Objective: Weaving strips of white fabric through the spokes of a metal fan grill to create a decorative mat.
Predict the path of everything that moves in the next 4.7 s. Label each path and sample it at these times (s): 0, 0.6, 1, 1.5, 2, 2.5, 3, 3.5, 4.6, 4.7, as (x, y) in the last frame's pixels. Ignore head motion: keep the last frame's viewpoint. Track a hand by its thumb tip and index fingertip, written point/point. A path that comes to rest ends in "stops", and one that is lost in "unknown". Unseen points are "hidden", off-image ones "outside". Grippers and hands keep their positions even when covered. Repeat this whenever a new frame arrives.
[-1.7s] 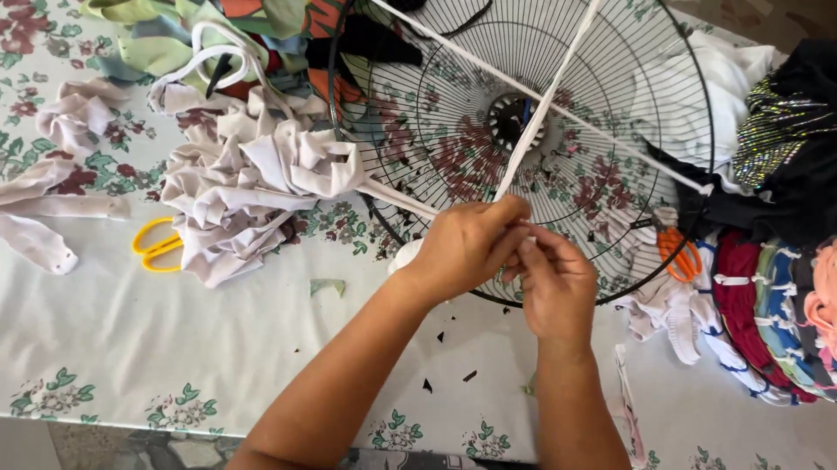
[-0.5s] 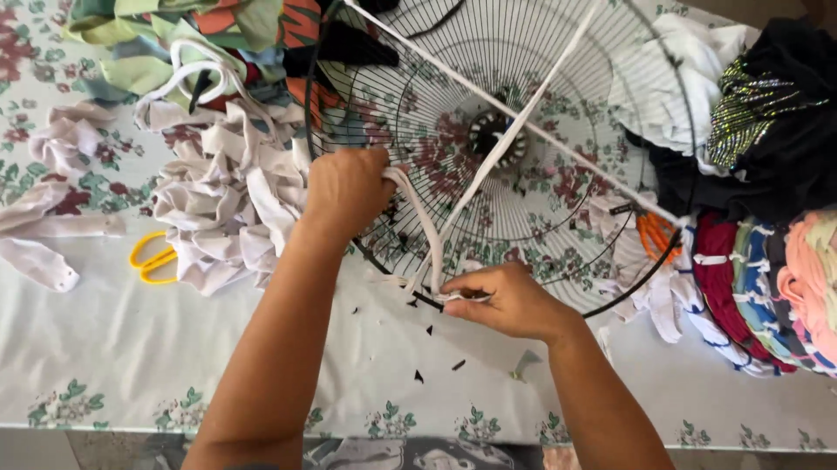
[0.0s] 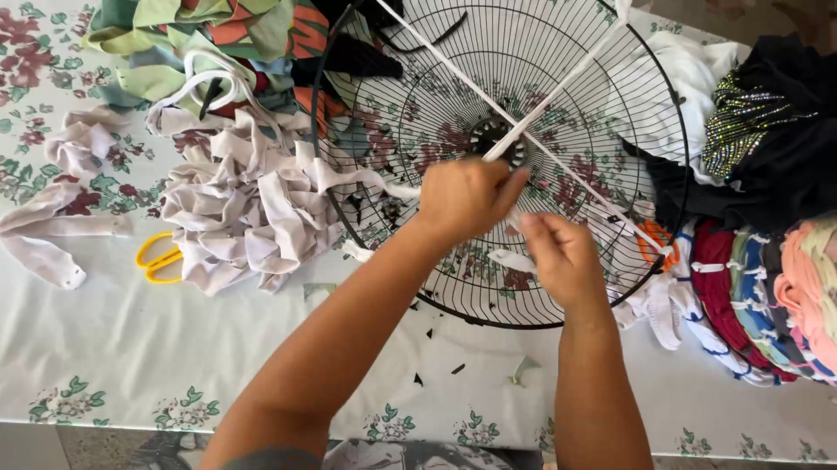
long white fabric strip: (399, 191) (410, 125) (416, 125) (437, 159) (444, 160) (433, 162) (451, 156) (448, 176) (544, 188) (550, 185)
left hand: (527, 175)/(494, 192) (496, 115)/(486, 123) (506, 112)/(484, 115) (567, 163)/(532, 180) (561, 136)/(530, 157) (551, 130)/(516, 150) (598, 181)/(566, 175) (555, 218)/(516, 226) (551, 198)/(521, 214) (556, 202)/(524, 219)
right hand: (525, 217)/(514, 229) (501, 246)/(498, 268) (523, 246)/(513, 268) (547, 217)/(543, 252) (550, 222)/(539, 260) (535, 220)/(524, 214) (582, 199)/(575, 230) (610, 146)/(621, 158) (597, 86)/(596, 121) (605, 86)/(605, 123)

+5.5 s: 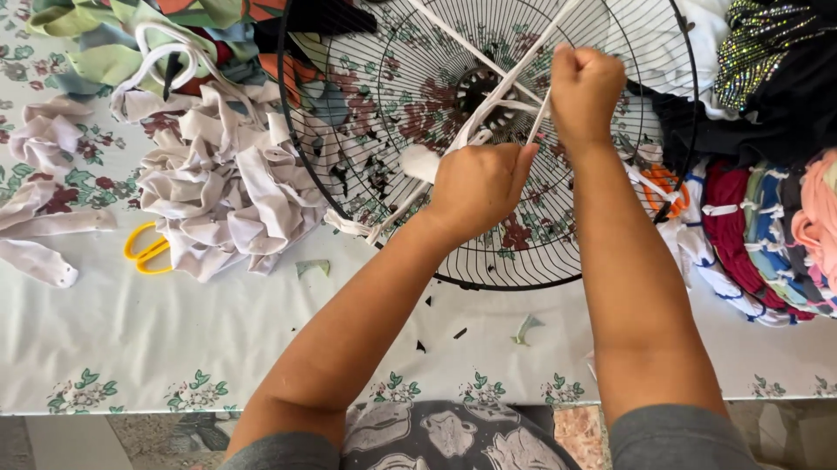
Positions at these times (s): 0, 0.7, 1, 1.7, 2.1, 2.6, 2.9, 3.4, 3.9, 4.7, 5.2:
black wire fan grill: (488, 97) (488, 97) (488, 97) (488, 97) (488, 97) (488, 97) (488, 97) (488, 97) (480, 75) stops
long white fabric strip: (538, 124) (523, 158) (522, 143) (504, 143) (539, 98) (520, 149) (525, 141) (539, 116) (526, 109) stops
left hand: (535, 148)/(510, 177) (528, 136)/(518, 114) (523, 162)/(501, 188) (515, 165)/(492, 191) (507, 171)/(495, 179) (504, 203)/(493, 216) (523, 215)/(525, 230) (509, 230)/(505, 223) (478, 237)/(472, 229) (460, 236)/(459, 226) (474, 241)/(464, 240)
right hand: (560, 46)/(566, 83) (532, 78)/(507, 107) (530, 60)/(535, 67) (502, 91)/(509, 95) (494, 109)/(501, 119) (531, 56)/(541, 79) (517, 63)/(535, 85) (532, 297)/(518, 249) (473, 269)/(482, 247) (489, 269)/(504, 261) (479, 267)/(497, 253)

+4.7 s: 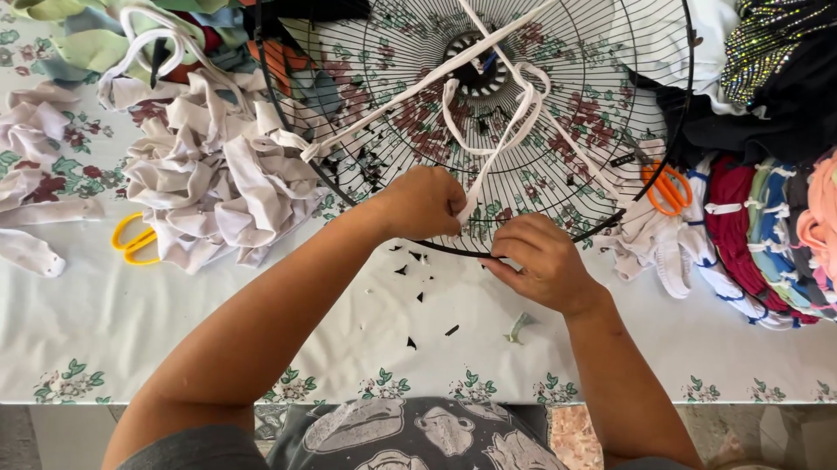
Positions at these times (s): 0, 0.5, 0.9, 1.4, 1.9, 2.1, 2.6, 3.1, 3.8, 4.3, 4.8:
left hand: (454, 229)/(454, 218) (467, 235)/(459, 234) (465, 242)/(468, 229) (466, 235)/(472, 219) (469, 239)/(468, 224) (466, 234)/(466, 221) (466, 245)/(458, 236) (471, 226)/(459, 228) (476, 197)/(469, 201) (461, 217)/(448, 202) (465, 226)/(465, 209)
right hand: (482, 264)/(498, 256) (472, 262)/(490, 248) (466, 259)/(473, 251) (475, 258)/(465, 252) (474, 264)/(460, 260) (470, 264)/(458, 256) (466, 259)/(472, 257) (472, 264)/(462, 261) (452, 255)/(450, 245) (474, 210)/(472, 206) (464, 206)/(459, 197)

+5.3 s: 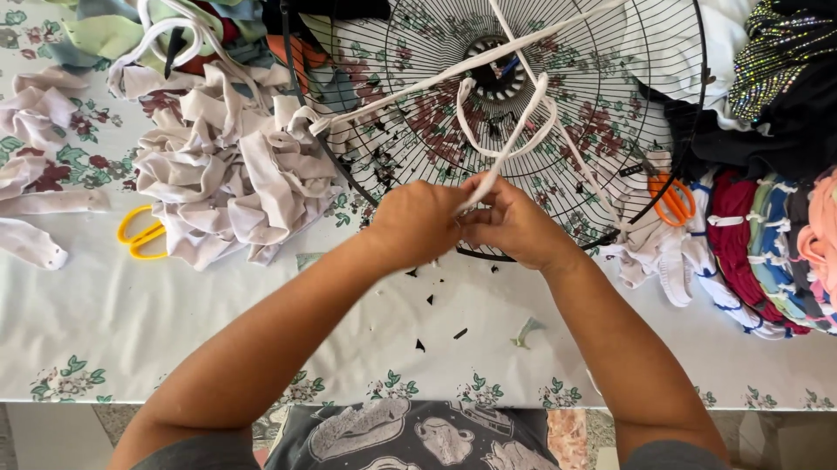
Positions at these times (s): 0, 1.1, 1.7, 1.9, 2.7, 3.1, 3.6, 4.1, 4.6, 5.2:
black wire fan grill: (494, 68) (487, 65) (497, 71) (498, 76) (502, 80) (512, 81) (521, 95) (532, 91) (527, 85) (532, 84)
long white fabric strip: (535, 102) (522, 94) (517, 122) (484, 134) (432, 30) (521, 54) (546, 101) (549, 108) (538, 102) (547, 104)
left hand: (459, 228)/(443, 219) (482, 135)/(477, 170) (454, 223)/(458, 207) (421, 169)/(402, 133) (464, 239)/(488, 175) (511, 274)/(505, 183) (454, 229)/(440, 150) (454, 206)/(451, 169) (481, 255)/(514, 220) (496, 255)/(496, 248)
right hand: (460, 228)/(458, 197) (448, 275)/(446, 265) (519, 140)/(516, 106) (513, 146)/(504, 148) (409, 89)/(413, 45) (522, 93)/(523, 62) (512, 246)/(515, 241) (482, 262)/(489, 265) (500, 252)/(500, 242) (506, 271)/(518, 258)

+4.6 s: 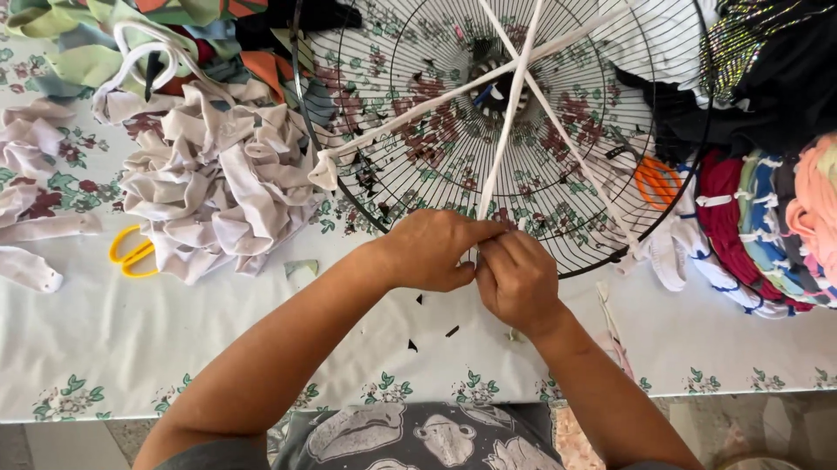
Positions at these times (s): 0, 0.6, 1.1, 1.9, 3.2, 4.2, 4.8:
left hand: (466, 260)/(498, 223) (479, 259)/(478, 252) (480, 263)/(471, 260) (476, 275)/(459, 276) (473, 266)/(454, 263) (462, 238)/(489, 177) (454, 239)/(462, 213)
right hand: (484, 255)/(483, 246) (490, 275)/(501, 261) (503, 270)/(498, 262) (477, 293)/(469, 284) (475, 285)/(463, 276) (471, 285)/(460, 277) (470, 268)/(458, 254)

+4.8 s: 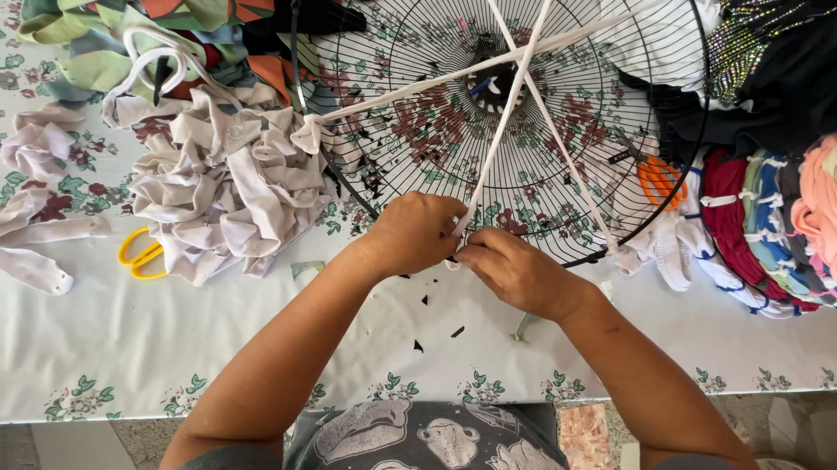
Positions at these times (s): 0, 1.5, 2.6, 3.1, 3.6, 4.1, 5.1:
left hand: (455, 238)/(463, 212) (441, 230)/(453, 217) (452, 242)/(430, 230) (442, 232)/(439, 228) (444, 231)/(437, 219) (434, 216)/(450, 189) (469, 186)/(461, 191)
right hand: (472, 267)/(460, 253) (454, 280)/(441, 268) (463, 227)/(457, 223) (449, 204)/(450, 201) (448, 232)/(448, 179) (450, 234)/(452, 219) (411, 290)/(396, 277)

